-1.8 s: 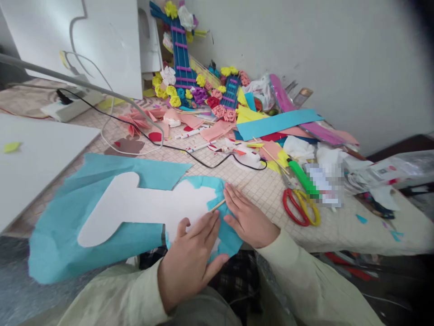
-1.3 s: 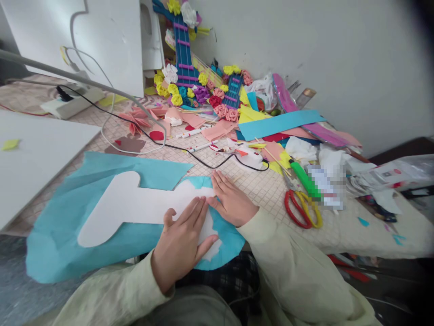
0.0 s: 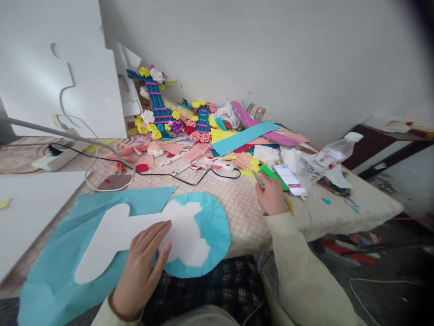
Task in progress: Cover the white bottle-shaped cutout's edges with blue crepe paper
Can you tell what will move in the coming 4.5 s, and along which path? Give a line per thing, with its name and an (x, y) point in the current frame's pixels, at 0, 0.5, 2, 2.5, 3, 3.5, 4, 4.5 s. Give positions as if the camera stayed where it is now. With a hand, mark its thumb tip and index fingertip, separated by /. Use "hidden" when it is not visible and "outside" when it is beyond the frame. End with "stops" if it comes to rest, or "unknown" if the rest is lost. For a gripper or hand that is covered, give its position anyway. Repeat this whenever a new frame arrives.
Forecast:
white bottle-shaped cutout with blue crepe paper: (142, 230) (141, 231) (144, 242) (154, 246) (153, 235) (154, 227) (151, 212) (160, 215)
white hot glue gun: (225, 168) (225, 168) (225, 168) (225, 168) (225, 168) (222, 167) (233, 147) (232, 158)
left hand: (167, 248)/(174, 226) (176, 259)/(185, 238) (161, 283)/(171, 265) (175, 277)/(173, 267) (181, 244)/(186, 243) (170, 243)/(178, 244) (167, 234)/(161, 246) (181, 197)/(181, 194)
right hand: (257, 184)/(255, 178) (208, 221)/(205, 203) (230, 236)/(229, 223) (229, 233)/(239, 206) (223, 169)/(223, 166) (219, 167)/(224, 168) (231, 149)/(230, 152) (219, 165)/(219, 163)

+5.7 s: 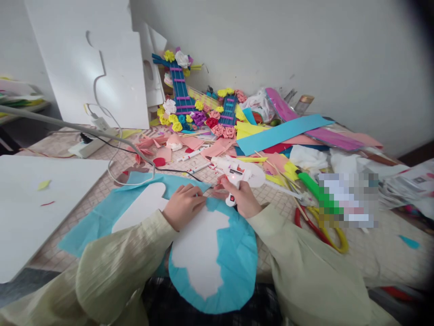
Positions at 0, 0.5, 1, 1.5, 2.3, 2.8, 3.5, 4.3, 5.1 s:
white hot glue gun: (239, 173) (242, 171) (244, 172) (249, 173) (241, 176) (247, 173) (236, 174) (235, 175) (239, 172)
left hand: (205, 202)/(206, 203) (208, 198)/(209, 199) (210, 196)/(207, 199) (210, 197)/(202, 198) (207, 200)/(202, 201) (198, 210)/(203, 208) (197, 209)/(198, 198) (196, 209)/(205, 199) (193, 212)/(213, 199)
right hand: (222, 180)/(221, 179) (227, 178)/(224, 177) (228, 177)/(224, 177) (233, 175)/(228, 177) (224, 180)/(221, 184) (232, 177)/(227, 182) (222, 182)/(219, 187) (223, 181)/(219, 186) (229, 177)/(222, 184)

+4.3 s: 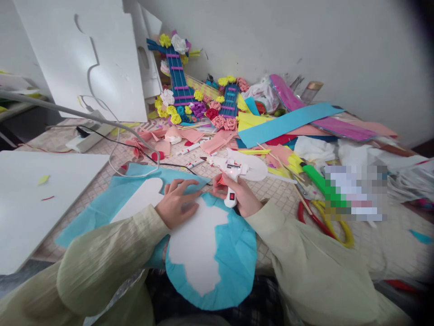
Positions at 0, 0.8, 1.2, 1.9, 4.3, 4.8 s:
white hot glue gun: (235, 168) (239, 165) (242, 165) (246, 164) hidden hidden
left hand: (196, 203)/(204, 193) (192, 206)/(213, 193) (194, 203)/(209, 192) (197, 202)/(209, 196) (191, 188)/(196, 193) (190, 188)/(196, 194)
right hand: (222, 175)/(219, 180) (229, 170)/(222, 177) (233, 169)/(226, 175) (238, 167)/(232, 172) unknown

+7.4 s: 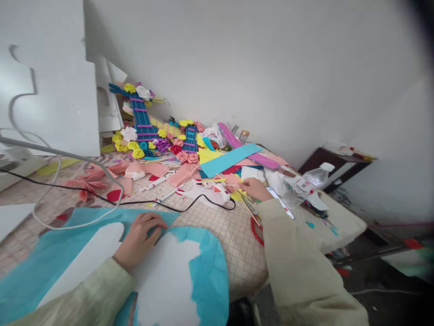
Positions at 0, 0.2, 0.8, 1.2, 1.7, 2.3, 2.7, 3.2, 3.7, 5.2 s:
thin wooden stick: (250, 209) (251, 213) (224, 210) (192, 219) (187, 223) (183, 224) (183, 225) (183, 225) (182, 226) (182, 229)
left hand: (162, 226)/(166, 230) (162, 227)/(167, 231) (160, 228)/(168, 230) (155, 227)/(161, 228) (157, 234)/(168, 226) (171, 249)/(172, 225) (171, 250)/(174, 228) (172, 250)/(176, 229) (172, 250)/(175, 232) (172, 250)/(171, 237)
right hand: (236, 186)/(239, 193) (241, 200)/(244, 203) (237, 214)/(232, 215) (203, 217)/(199, 219) (199, 217)/(194, 220) (197, 216)/(192, 219) (196, 218)/(191, 220) (198, 221)/(189, 222) (200, 220)/(187, 223) (195, 225)/(188, 227)

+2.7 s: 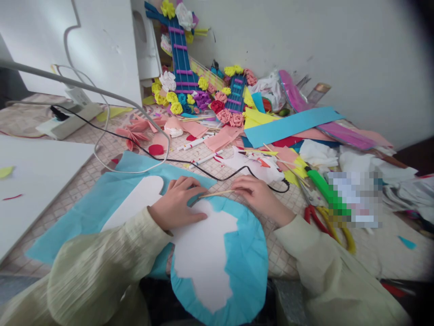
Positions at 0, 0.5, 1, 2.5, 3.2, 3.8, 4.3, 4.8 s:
thin wooden stick: (218, 193) (219, 194) (218, 194) (218, 197) (218, 199) (218, 199) (217, 208) (220, 198)
left hand: (206, 215)/(209, 194) (206, 216)/(212, 196) (206, 216)/(210, 199) (206, 216)/(206, 203) (207, 216)/(207, 201) (208, 216)/(209, 195) (208, 215)/(209, 196) (205, 223)/(211, 191)
right hand: (236, 190)/(229, 191) (237, 194)/(227, 192) (240, 194)/(225, 193) (234, 197)/(224, 197) (235, 201)/(225, 201) (241, 198)/(227, 199) (242, 204)/(228, 207) (244, 199)/(232, 199)

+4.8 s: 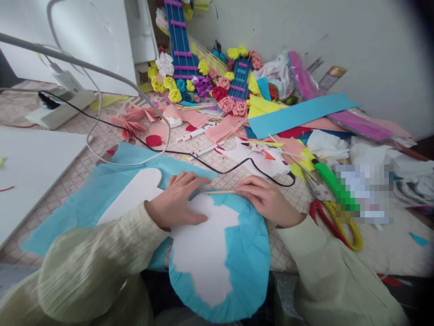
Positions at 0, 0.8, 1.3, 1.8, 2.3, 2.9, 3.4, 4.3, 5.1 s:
thin wooden stick: (221, 192) (226, 193) (221, 193) (227, 189) (230, 201) (266, 284) (283, 226) (276, 193) (296, 206)
left hand: (205, 217)/(211, 184) (206, 219)/(211, 185) (206, 219)/(210, 184) (206, 219)/(211, 184) (205, 219)/(210, 184) (205, 218)/(213, 189) (210, 207)/(212, 209) (215, 197)/(214, 198) (213, 200)/(212, 202)
right hand: (246, 193)/(233, 193) (254, 198)/(240, 197) (248, 198)/(233, 198) (254, 195)/(241, 194) (257, 205)/(241, 205) (292, 270)/(278, 277) (289, 232)/(280, 226) (291, 205)/(281, 197) (222, 199)/(221, 194)

